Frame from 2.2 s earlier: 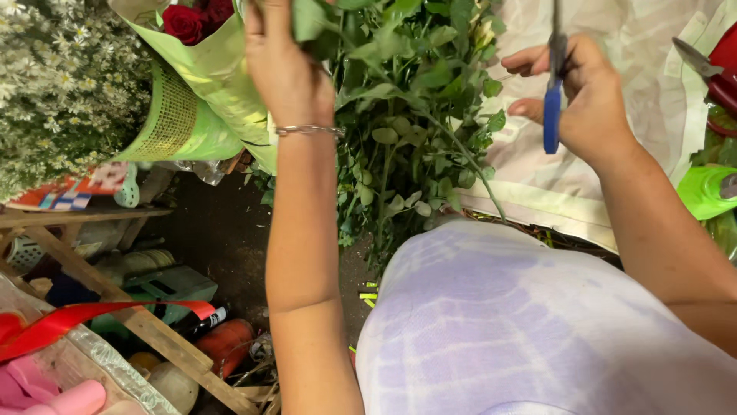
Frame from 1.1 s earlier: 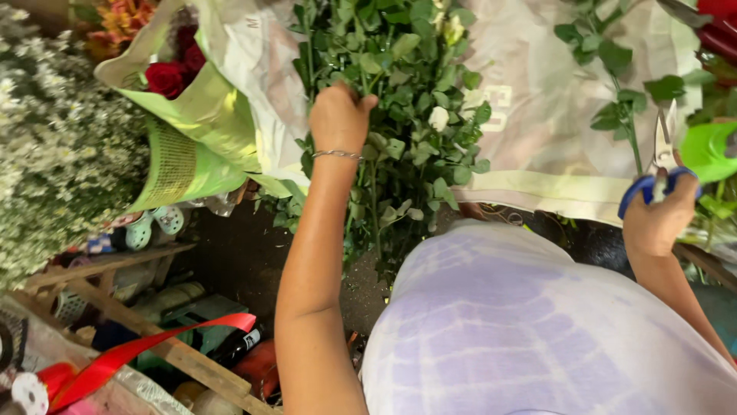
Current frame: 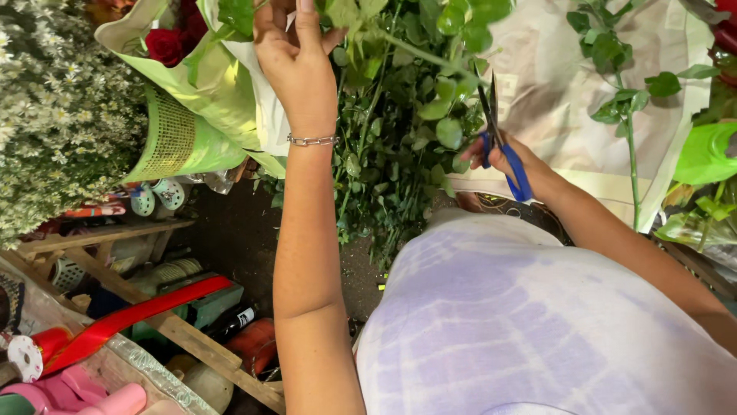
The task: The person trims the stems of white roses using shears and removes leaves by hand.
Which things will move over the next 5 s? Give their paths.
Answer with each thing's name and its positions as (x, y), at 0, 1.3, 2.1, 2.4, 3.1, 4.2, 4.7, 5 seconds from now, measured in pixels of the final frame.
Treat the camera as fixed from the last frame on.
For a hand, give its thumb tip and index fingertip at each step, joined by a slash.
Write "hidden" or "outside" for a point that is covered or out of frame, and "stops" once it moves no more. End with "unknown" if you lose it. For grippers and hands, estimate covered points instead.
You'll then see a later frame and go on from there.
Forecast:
blue-handled scissors: (496, 136) (476, 147) (480, 152) (482, 167) (454, 143) (450, 128) (494, 72) (514, 42)
long-stemmed white rose: (386, 37) (406, 61) (384, 72) (373, 73) (388, 67) (392, 51) (396, 48) (457, 76)
left hand: (304, 2)/outside (390, 34)/(382, 25) (369, 50)/(363, 51) (349, 50)/(346, 47) (401, 85)/(398, 70) (389, 107)/(389, 95) (372, 174)/(370, 164) (365, 213)/(368, 200)
right hand: (489, 157)/(475, 140) (471, 172)/(482, 174) (464, 179)/(488, 166) (475, 197)/(497, 187) (448, 170)/(464, 170) (461, 142)/(450, 173) (464, 107)/(456, 111) (442, 90)/(462, 78)

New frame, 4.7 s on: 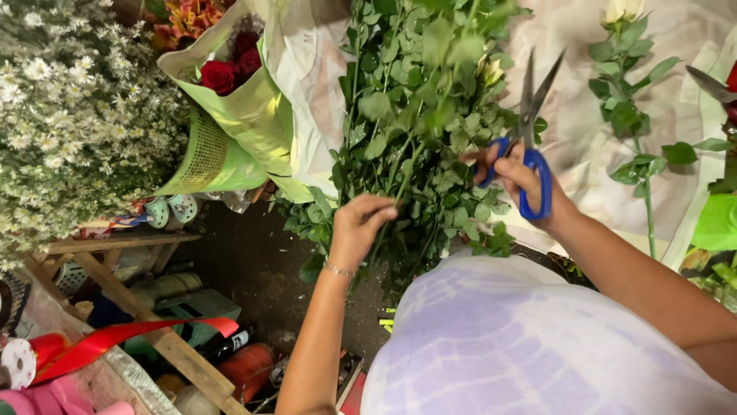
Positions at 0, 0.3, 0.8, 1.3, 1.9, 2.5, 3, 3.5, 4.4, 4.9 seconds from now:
blue-handled scissors: (525, 129) (545, 105) (453, 200) (502, 187) (545, 173) (531, 161) (427, 192) (569, 97) (675, 119) (612, 113)
long-stemmed white rose: (432, 98) (490, 128) (431, 162) (449, 173) (434, 168) (430, 187) (378, 191) (496, 110) (657, 123) (659, 149)
long-stemmed white rose: hidden hidden hidden hidden hidden hidden hidden hidden (416, 113) (403, 98)
left hand: (398, 211)/(397, 201) (387, 248)/(390, 235) (435, 145)/(439, 133) (451, 152)/(446, 140) (428, 148)/(444, 143) (428, 173)/(441, 180) (384, 99)/(388, 120) (308, 74)/(295, 24) (406, 158)/(401, 149) (394, 142)/(391, 143)
right hand: (495, 158)/(485, 160) (474, 140)/(492, 131) (431, 204)/(440, 191) (470, 157)/(491, 160) (494, 152)/(525, 142) (473, 151)/(503, 143) (406, 226)/(406, 198) (499, 66)/(527, 51) (669, 146)/(694, 148) (593, 141)/(622, 133)

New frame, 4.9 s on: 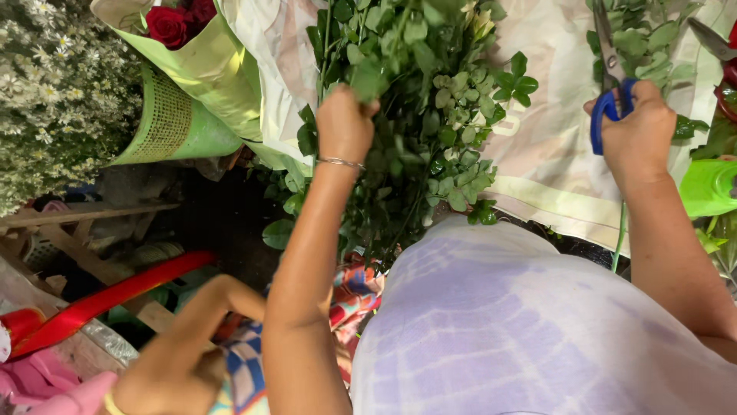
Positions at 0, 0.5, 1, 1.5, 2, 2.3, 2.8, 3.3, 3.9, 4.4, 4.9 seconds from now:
blue-handled scissors: (611, 71) (508, 152) (484, 147) (497, 154) (489, 160) (483, 169) (475, 168) (463, 168) (461, 161) (465, 168) (465, 169)
long-stemmed white rose: (386, 52) (371, 49) (351, 46) (361, 58) (360, 66) (378, 73) (404, 74) (404, 71) (400, 82) (409, 80) (412, 84)
right hand: (589, 103)/(620, 94) (497, 170)/(499, 167) (481, 167)/(471, 170) (478, 175)/(490, 164) (478, 202)/(502, 165) (477, 198)/(508, 189) (473, 193)/(485, 197) (460, 192)/(475, 199) (453, 180)/(469, 187) (450, 187)/(476, 190) (483, 189)/(465, 208)

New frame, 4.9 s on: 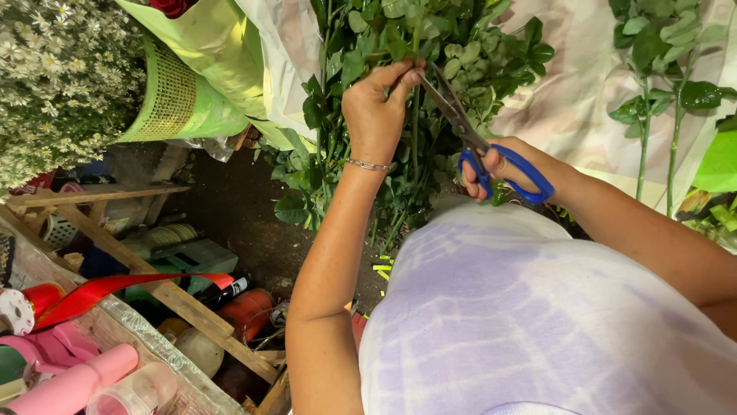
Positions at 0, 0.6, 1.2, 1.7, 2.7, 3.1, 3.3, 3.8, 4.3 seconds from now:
blue-handled scissors: (472, 138) (469, 131) (557, 38) (503, 56) (489, 118) (479, 110) (487, 133) (462, 144) (495, 114)
long-stemmed white rose: (417, 48) (412, 38) (445, 66) (447, 71) (426, 78) (430, 81) (428, 85) (424, 93) (409, 104)
left hand: (419, 75)/(414, 61) (403, 99)/(396, 93) (382, 181)/(378, 179) (419, 101)/(398, 62) (409, 80)/(414, 90) (407, 93)/(419, 83) (398, 95)/(414, 82) (411, 86)/(421, 90) (410, 98)/(428, 106)
right hand: (490, 158)/(472, 181) (463, 149)/(468, 171) (490, 76)/(498, 58) (432, 94)/(447, 57) (450, 90)/(476, 91) (442, 75)/(478, 67) (455, 91)/(476, 98) (438, 93)/(461, 100) (449, 80)/(484, 71)

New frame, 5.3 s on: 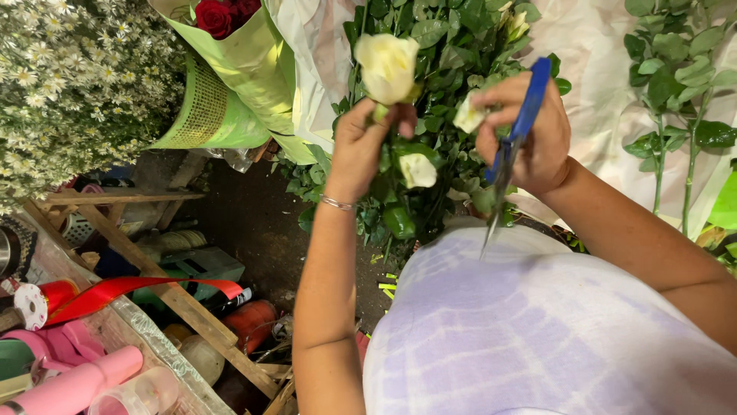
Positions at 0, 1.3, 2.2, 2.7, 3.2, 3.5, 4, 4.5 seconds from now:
blue-handled scissors: (510, 150) outside (603, 166) (553, 158) (495, 143) (516, 150) (520, 159) (504, 170)
long-stemmed white rose: (391, 121) outside (701, 106) stops
long-stemmed white rose: hidden hidden (409, 54) (382, 41) (342, 20) (355, 32) (387, 45) (410, 58)
left hand: (391, 106)/(405, 113) (430, 43)/(437, 18) (395, 97)/(391, 88) unknown
right hand: (475, 125)/(493, 120) (686, 219)/(706, 224) (597, 170)/(622, 175) (527, 182)/(549, 160) (496, 162)/(474, 164) (496, 161)/(508, 155) (499, 191)/(517, 145) (497, 191)/(504, 187)

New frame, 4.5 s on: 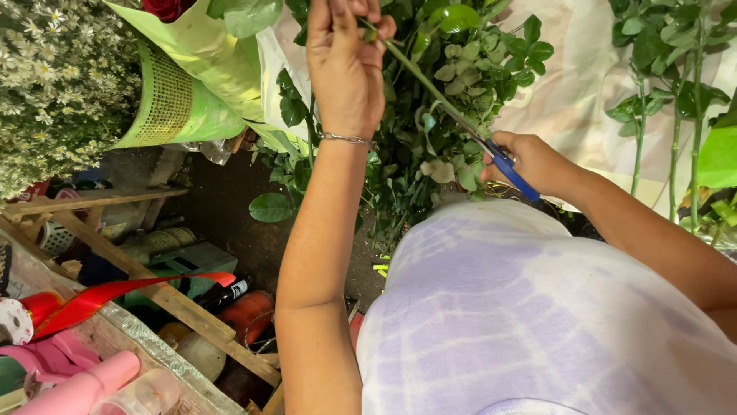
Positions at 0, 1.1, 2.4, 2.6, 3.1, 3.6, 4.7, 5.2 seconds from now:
blue-handled scissors: (489, 148) (562, 117) (477, 136) (503, 141) (497, 140) (523, 151) (538, 138) (648, 173)
long-stemmed white rose: (378, 35) outside (452, 82) (450, 92) (437, 94) (427, 106) (347, 71) (569, 41)
left hand: (343, 2)/(352, 5) (409, 58)/outside (462, 85)/(454, 71) (457, 89)/(452, 79) (434, 87)/(444, 77) (418, 89)/(431, 75) (286, 23)/(303, 10) outside
right hand: (483, 170)/(491, 165) (529, 131)/(538, 120) (457, 84)/(482, 90) (472, 96)/(495, 106) (471, 91)/(492, 99) (492, 92)/(515, 101) (508, 164)/(516, 138) (607, 175)/(621, 169)

